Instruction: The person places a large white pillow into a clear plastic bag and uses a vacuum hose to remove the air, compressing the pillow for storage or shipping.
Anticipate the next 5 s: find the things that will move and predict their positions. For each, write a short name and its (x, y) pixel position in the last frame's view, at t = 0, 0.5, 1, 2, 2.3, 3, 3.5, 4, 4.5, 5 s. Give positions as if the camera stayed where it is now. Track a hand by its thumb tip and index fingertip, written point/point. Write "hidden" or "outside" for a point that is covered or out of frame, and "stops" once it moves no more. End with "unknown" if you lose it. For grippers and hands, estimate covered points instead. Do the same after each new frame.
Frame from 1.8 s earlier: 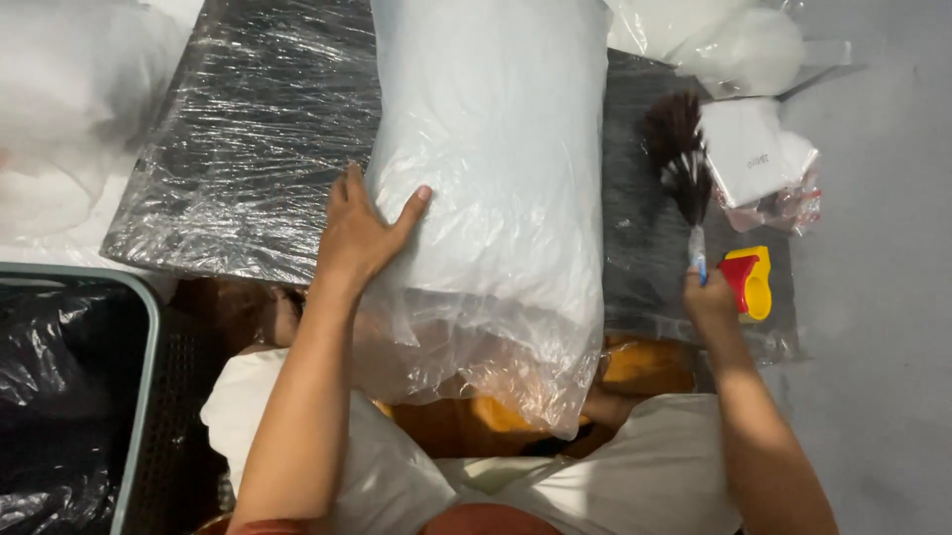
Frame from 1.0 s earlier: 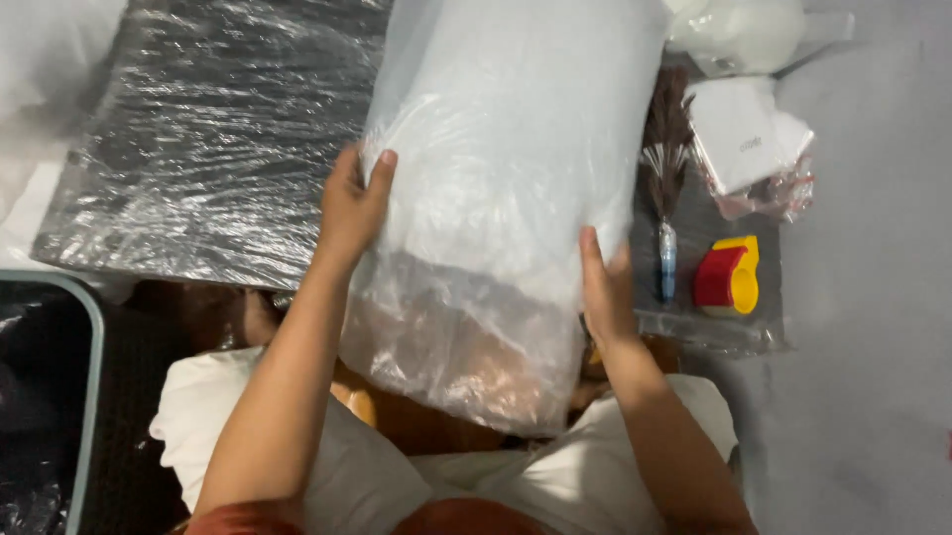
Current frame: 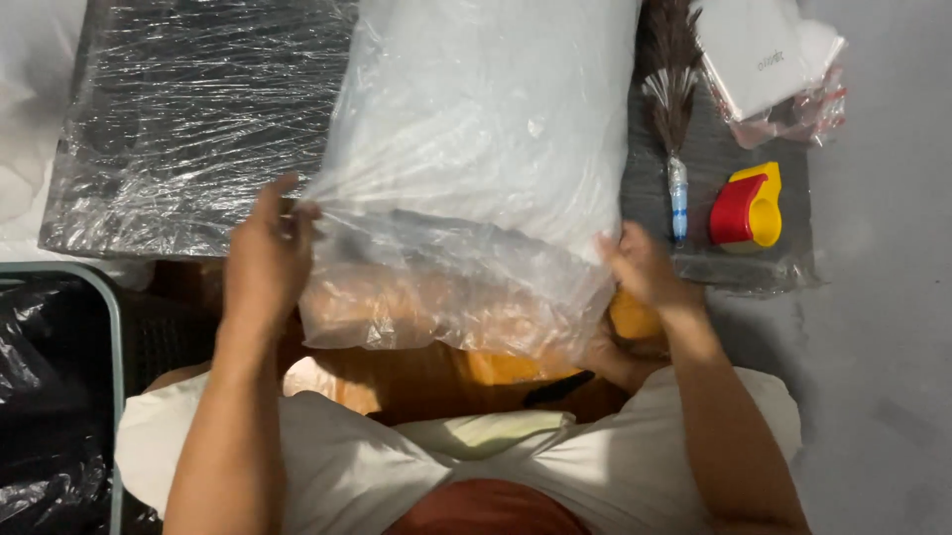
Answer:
brown feather duster with blue handle: (674, 111) (674, 111) (679, 88) (547, 106) (605, 35) (726, 20) outside (458, 1) (462, 79) (536, 317)
left hand: (308, 215)/(296, 181) (350, 260)/(266, 182) (345, 290)/(299, 228) (308, 166)/(280, 133) (429, 187)/(367, 114) (458, 191)/(390, 88) (485, 216)/(443, 137) (393, 152)/(347, 102) (254, 112)/(253, 84) (273, 114)/(269, 98)
right hand: (587, 242)/(597, 232) (653, 214)/(682, 202) (714, 175)/(696, 187) (653, 236)/(651, 232) (642, 158)/(652, 121) (711, 114)/(729, 98) (692, 39)/(705, 24) outside (631, 149)/(620, 103) (707, 286)/(676, 266)

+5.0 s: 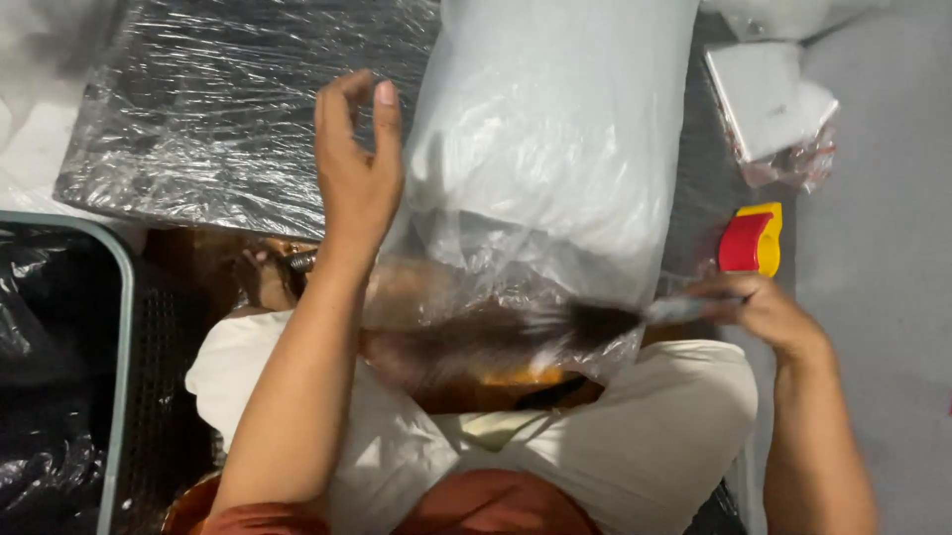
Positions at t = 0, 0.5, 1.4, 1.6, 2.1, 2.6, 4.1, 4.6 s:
white pillow in clear plastic bag: (550, 119) (566, 130) (573, 137) (558, 141) (578, 136) (560, 124) (551, 114) (542, 107)
brown feather duster with blue handle: (558, 327) (729, 135) (709, 145) stops
left hand: (387, 96)/(373, 79) (485, 179)/(411, 129) (488, 193)/(418, 114) (518, 313)/(481, 234) (541, 310)/(508, 301) (507, 251)/(496, 246) (500, 244)/(467, 253) (548, 222)/(518, 255)
right hand: (718, 316)/(692, 294) (698, 229)/(728, 218) (678, 247)/(718, 200) (547, 347)/(565, 294) (710, 270)/(697, 256) (642, 314)/(648, 311) (560, 286)/(579, 262) (514, 271)/(527, 255)

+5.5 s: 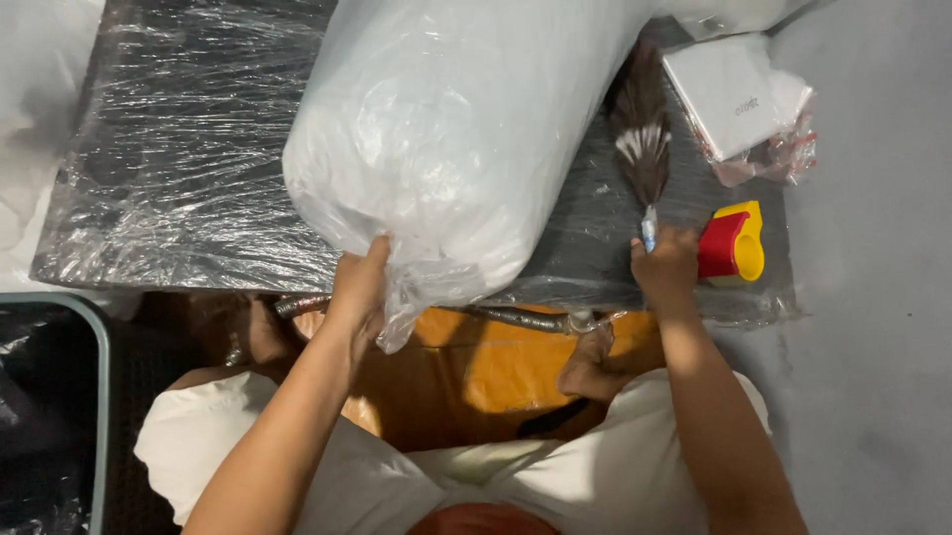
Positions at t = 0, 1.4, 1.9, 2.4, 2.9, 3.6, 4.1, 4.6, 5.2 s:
white pillow in clear plastic bag: (454, 126) (471, 145) (483, 126) (503, 135) (492, 130) (496, 127) (492, 117) (478, 143) (474, 198)
brown feather duster with blue handle: (643, 152) (517, 138) (678, 130) (654, 164) stops
left hand: (398, 235)/(387, 247) (439, 268)/(401, 293) (445, 273)/(414, 285) (494, 377)/(464, 365) (439, 219)/(386, 218) (445, 220)/(394, 211) (429, 211)/(385, 213) (415, 306)/(395, 298) (424, 384)/(368, 344)
right hand: (633, 242)/(663, 233) (602, 250)/(601, 246) (664, 208)/(666, 216) (610, 217)/(622, 202) (596, 227)/(626, 216) (541, 226)/(620, 190) (550, 221)/(623, 182) (545, 286)/(619, 235) (547, 369)/(568, 314)

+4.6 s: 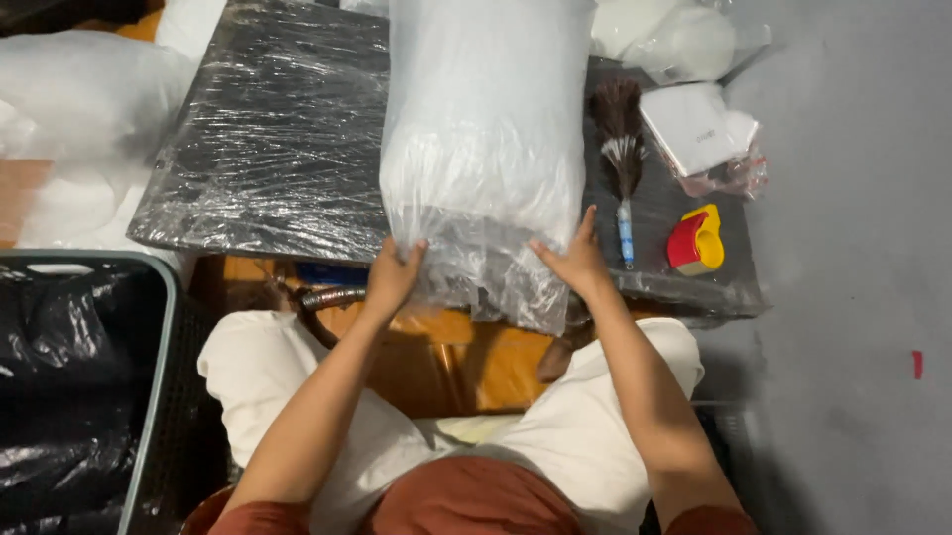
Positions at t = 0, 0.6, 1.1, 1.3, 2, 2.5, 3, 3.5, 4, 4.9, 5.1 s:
white pillow in clear plastic bag: (485, 111) (481, 152) (488, 149) (486, 149) (501, 147) (473, 166) (472, 166) (477, 161) (476, 158) (479, 149) (478, 143)
left hand: (432, 244)/(414, 247) (435, 307)/(394, 265) (502, 336)/(499, 314) (507, 302)/(487, 264) (547, 320)/(530, 284) (506, 276)/(492, 279) (493, 273)/(492, 283) (469, 290)/(470, 293) (378, 264)/(369, 261) (454, 322)/(414, 248) (439, 311)/(452, 287)
right hand: (534, 245)/(593, 210) (536, 312)/(552, 259) (596, 295)/(594, 282) (605, 286)/(601, 270) (616, 280)/(603, 274) (573, 332)/(598, 314) (528, 304)/(556, 279) (547, 288)/(553, 266) (545, 314)/(562, 294) (521, 327)/(505, 310) (521, 330)/(513, 314)

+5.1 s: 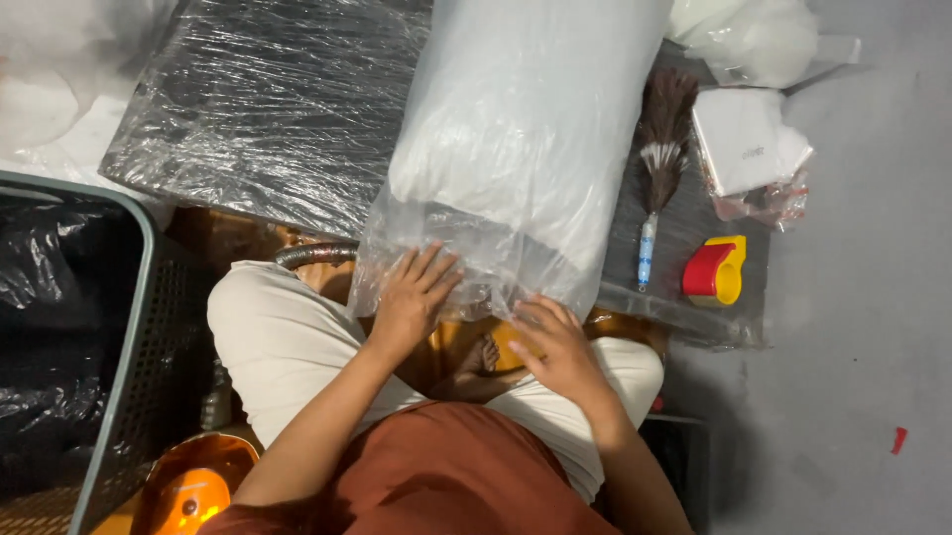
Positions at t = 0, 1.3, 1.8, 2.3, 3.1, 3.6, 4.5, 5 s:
brown feather duster with blue handle: (662, 169) (527, 226) (497, 262) (528, 184) (478, 245) (682, 174) (681, 191) (681, 191)
left hand: (442, 296)/(461, 274) (430, 312)/(446, 282) (426, 310)/(442, 284) (391, 273)/(352, 257) (400, 268)/(399, 263) (385, 266)/(381, 252) (447, 210)/(411, 208) (419, 223)/(391, 220)
right hand: (527, 330)/(521, 312) (608, 308)/(617, 304) (592, 309)/(605, 306) (577, 280)/(597, 286) (561, 308)/(586, 310) (666, 262)/(673, 263) (552, 260)/(573, 255) (563, 284)/(588, 272)

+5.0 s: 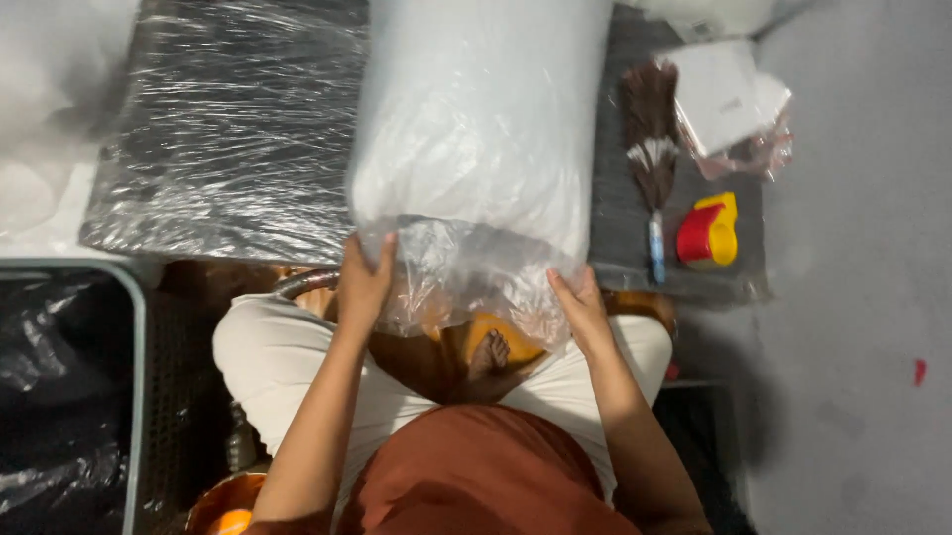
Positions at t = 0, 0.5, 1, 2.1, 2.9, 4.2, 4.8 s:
white pillow in clear plastic bag: (479, 126) (479, 150) (481, 150) (475, 148) (469, 152) (476, 145) (479, 143)
vacuum hose with grey nozzle: (306, 281) (306, 281) (306, 281) (306, 281) (306, 281) (507, 344) (531, 316)
left hand: (392, 235)/(366, 236) (488, 347)/(474, 350) (500, 308)/(476, 282) (508, 290)/(495, 284) (499, 293)/(495, 285) (524, 258)/(528, 254) (519, 285)/(521, 259)
right hand: (548, 272)/(574, 256) (553, 322)/(575, 287) (606, 315)/(596, 291) (583, 322)/(585, 309) (594, 298)/(592, 284) (501, 376)/(517, 332) (514, 325)/(531, 292)

